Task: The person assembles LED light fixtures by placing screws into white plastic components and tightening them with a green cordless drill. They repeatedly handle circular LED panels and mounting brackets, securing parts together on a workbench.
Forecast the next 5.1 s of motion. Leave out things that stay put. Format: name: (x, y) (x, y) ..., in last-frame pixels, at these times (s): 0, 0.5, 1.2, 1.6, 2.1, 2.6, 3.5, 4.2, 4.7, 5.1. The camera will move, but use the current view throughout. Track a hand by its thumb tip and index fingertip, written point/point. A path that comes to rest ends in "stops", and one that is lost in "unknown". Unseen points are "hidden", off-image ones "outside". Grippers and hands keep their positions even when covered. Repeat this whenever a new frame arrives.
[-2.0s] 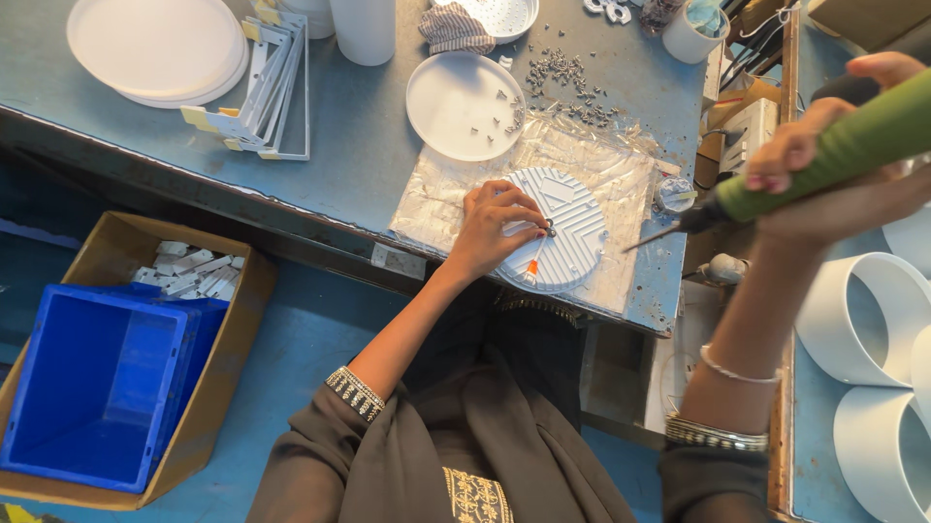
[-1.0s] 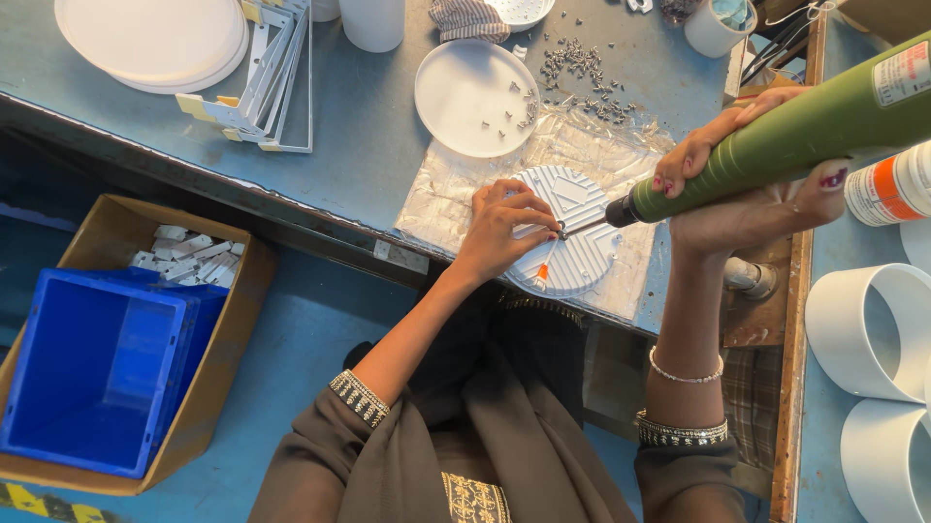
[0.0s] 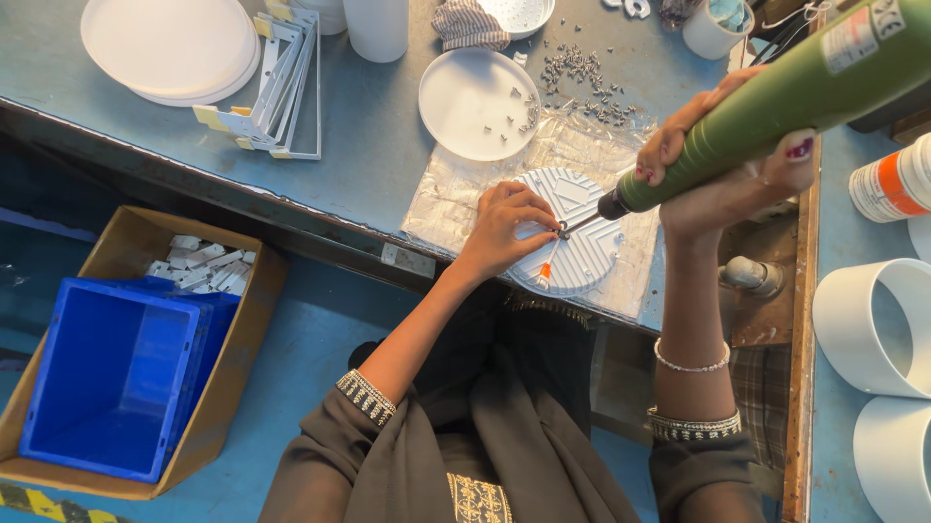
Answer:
green electric screwdriver: (764, 113) (761, 110) (759, 134) (741, 119) (722, 105) (765, 121) (752, 134) (740, 130) (738, 125) (771, 125)
left hand: (551, 240)/(554, 229) (518, 203)/(538, 179) (525, 197)/(542, 184) (519, 199)/(541, 188) (516, 204)/(539, 192) (516, 203)/(537, 203) stops
right hand: (813, 152)/(711, 114) (809, 141)/(710, 113) (765, 199)/(697, 134) (683, 134)/(687, 116) (660, 123)/(672, 109) (721, 123)/(728, 108) (710, 142)/(710, 124) (682, 138)/(699, 116) (661, 138)/(681, 122) (693, 135)/(711, 121)

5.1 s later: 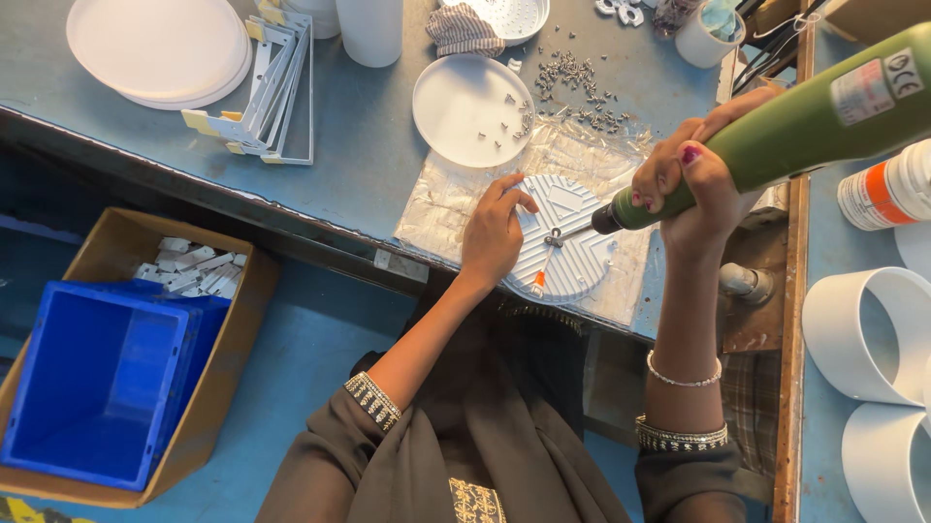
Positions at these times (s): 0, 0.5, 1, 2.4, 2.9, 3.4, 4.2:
green electric screwdriver: (771, 142) (752, 137) (741, 141) (708, 117) (781, 136) (766, 138) (772, 135)
left hand: (512, 211)/(529, 212) (512, 209)/(529, 211) (512, 209)/(529, 211) (512, 207)/(530, 204) (510, 208)/(525, 204) (510, 205)/(526, 204) (500, 254)/(531, 241)
right hand: (693, 152)/(710, 137) (678, 148)/(692, 135) (675, 153)/(691, 133) (635, 154)/(646, 131) (709, 156)/(719, 136) (690, 162)/(702, 135) (697, 146)/(711, 132)

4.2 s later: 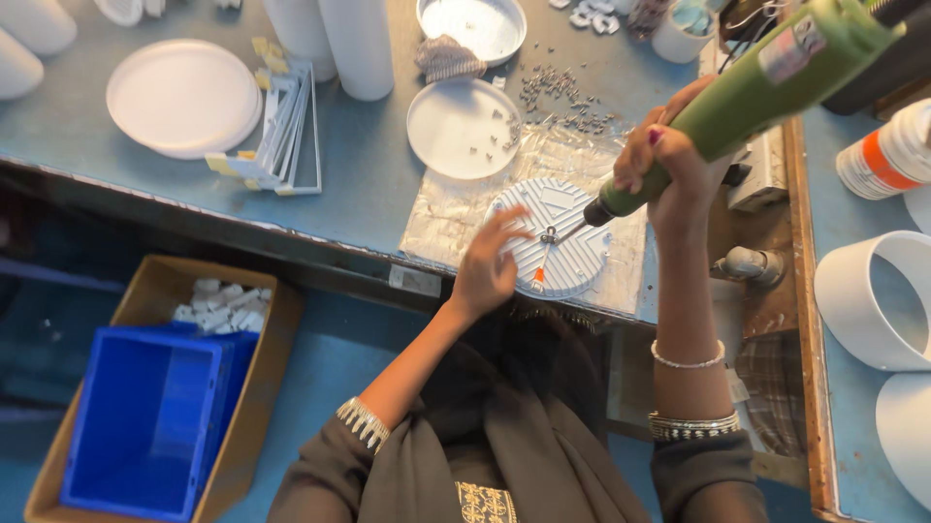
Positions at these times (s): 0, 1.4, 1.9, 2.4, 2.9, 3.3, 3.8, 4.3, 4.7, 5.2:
green electric screwdriver: (723, 116) (728, 79) stops
round white LED panel with ribbed back: (548, 237) (546, 240) (536, 240) (536, 240) (536, 240) (536, 240) (536, 240) (536, 240) (533, 249) (538, 256)
round white diffuser cover: (182, 94) (182, 94) (182, 94) (182, 94) (182, 94) (182, 94) (279, 153) (531, 323) (674, 368) (605, 386)
left hand: (504, 256)/(531, 240) (487, 203)/(491, 194) (447, 189)/(439, 207) (448, 206)/(433, 224) (431, 221)/(430, 226) (152, 153)/(124, 122) (199, 180)/(206, 162) (437, 296)/(459, 276) (516, 207)/(511, 180) (554, 204)/(553, 208)
right hand: (660, 134)/(672, 121) (622, 252)/(617, 249) (606, 248)/(598, 256) (594, 256)/(589, 260) (616, 257)/(609, 266) (624, 260)/(617, 262) (566, 276)/(585, 249) (586, 364)/(587, 342) (716, 406)/(718, 389) (674, 430)/(679, 424)

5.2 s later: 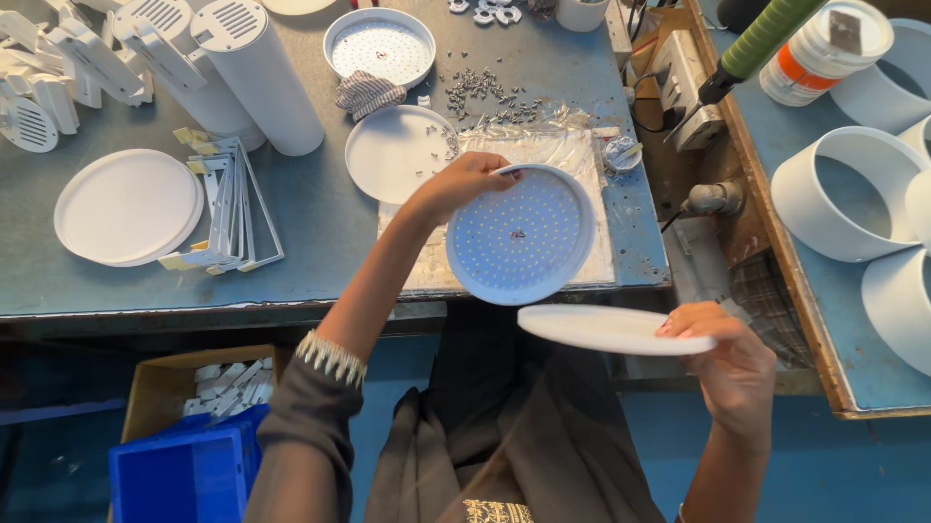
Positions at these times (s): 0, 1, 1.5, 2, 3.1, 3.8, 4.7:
round white LED panel with ribbed back: (519, 234) (514, 267) (513, 265) (509, 247) (515, 272) (473, 260) (487, 266)
round white diffuser cover: (614, 330) (516, 317) (510, 314) (515, 262) (521, 282) (474, 260) (493, 279)
left hand: (518, 183)/(519, 187) (495, 278)/(502, 251) (496, 273)/(505, 240) (511, 282)/(517, 218) (515, 294)/(524, 251) (414, 245)/(416, 213) (488, 290)/(486, 254)
right hand: (684, 347)/(686, 340) (561, 334)/(549, 330) (553, 328)/(542, 321) (526, 269)/(527, 250) (527, 284)/(543, 284) (533, 291)/(524, 269) (450, 128)/(442, 126)

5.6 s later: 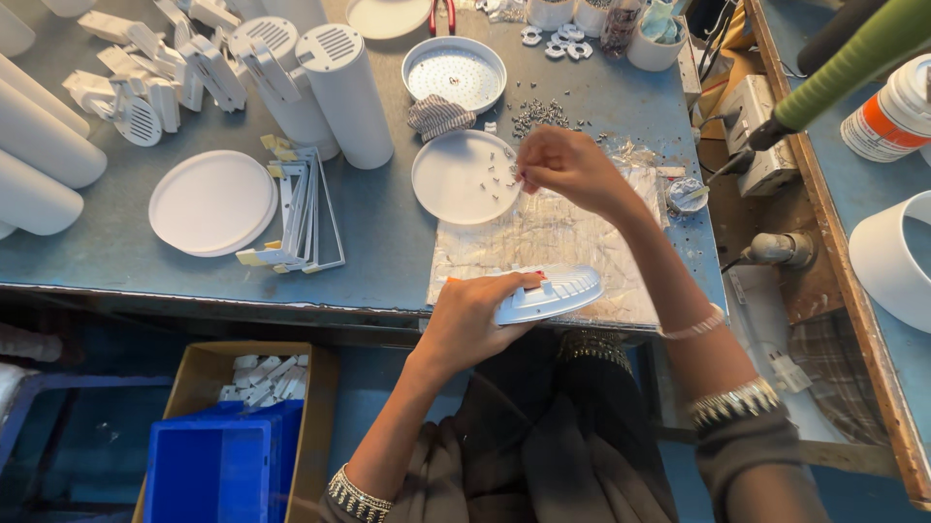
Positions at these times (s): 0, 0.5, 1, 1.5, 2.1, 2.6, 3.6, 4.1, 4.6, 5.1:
round white LED panel with ribbed back: (540, 295) (534, 294) (538, 289) (537, 280) (532, 276) (539, 280) stops
round white diffuser cover: (544, 307) (536, 307) (538, 300) (537, 290) (534, 287) (539, 292) stops
small metal screw: (519, 179) (562, 295) (548, 294) (546, 281) (552, 269) (553, 284) stops
left hand: (537, 318)/(537, 281) (539, 316)/(541, 277) (553, 306)/(548, 274) (554, 297)/(547, 268) (550, 294)/(540, 264) (556, 297)/(549, 269) (555, 294)/(546, 266) (567, 302)/(560, 275) (568, 299)/(558, 273) (564, 298)/(553, 268)
right hand: (527, 176)/(527, 168) (571, 295)/(554, 289) (557, 300)/(544, 299) (554, 287)/(554, 286) (563, 273)/(558, 261) (558, 285)/(557, 285) (555, 282)/(560, 280) (568, 290)/(570, 288) (564, 288)/(568, 287) (564, 282)/(567, 279)

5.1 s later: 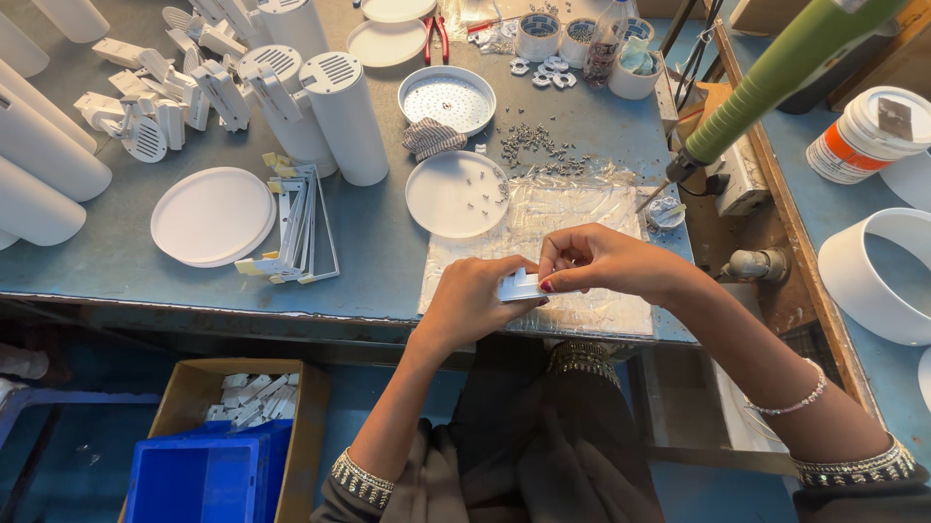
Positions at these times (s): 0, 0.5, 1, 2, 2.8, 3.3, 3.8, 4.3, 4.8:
green electric screwdriver: (771, 76) (771, 76) (771, 76) (788, 103) (815, 243) (773, 232) (752, 231) (703, 197) (761, 183)
small metal screw: (540, 286) (536, 285) (539, 289) (535, 289) (539, 291) (538, 288) (530, 294) (520, 281) (511, 293)
left hand: (545, 303)/(536, 275) (541, 297)/(532, 271) (540, 304)/(531, 272) (538, 306)/(531, 275) (541, 305)/(534, 275) (540, 303)/(533, 278) (538, 304)/(531, 277) (534, 299)/(527, 272) (519, 306)/(508, 278)
right hand: (545, 287)/(549, 286) (604, 322)/(613, 300) (684, 475)/(727, 442) (790, 118)/(770, 79) outside/(757, 232) (923, 291)/(739, 221) (907, 282)/(723, 209) (717, 212)/(625, 216) (887, 183)/(744, 176)

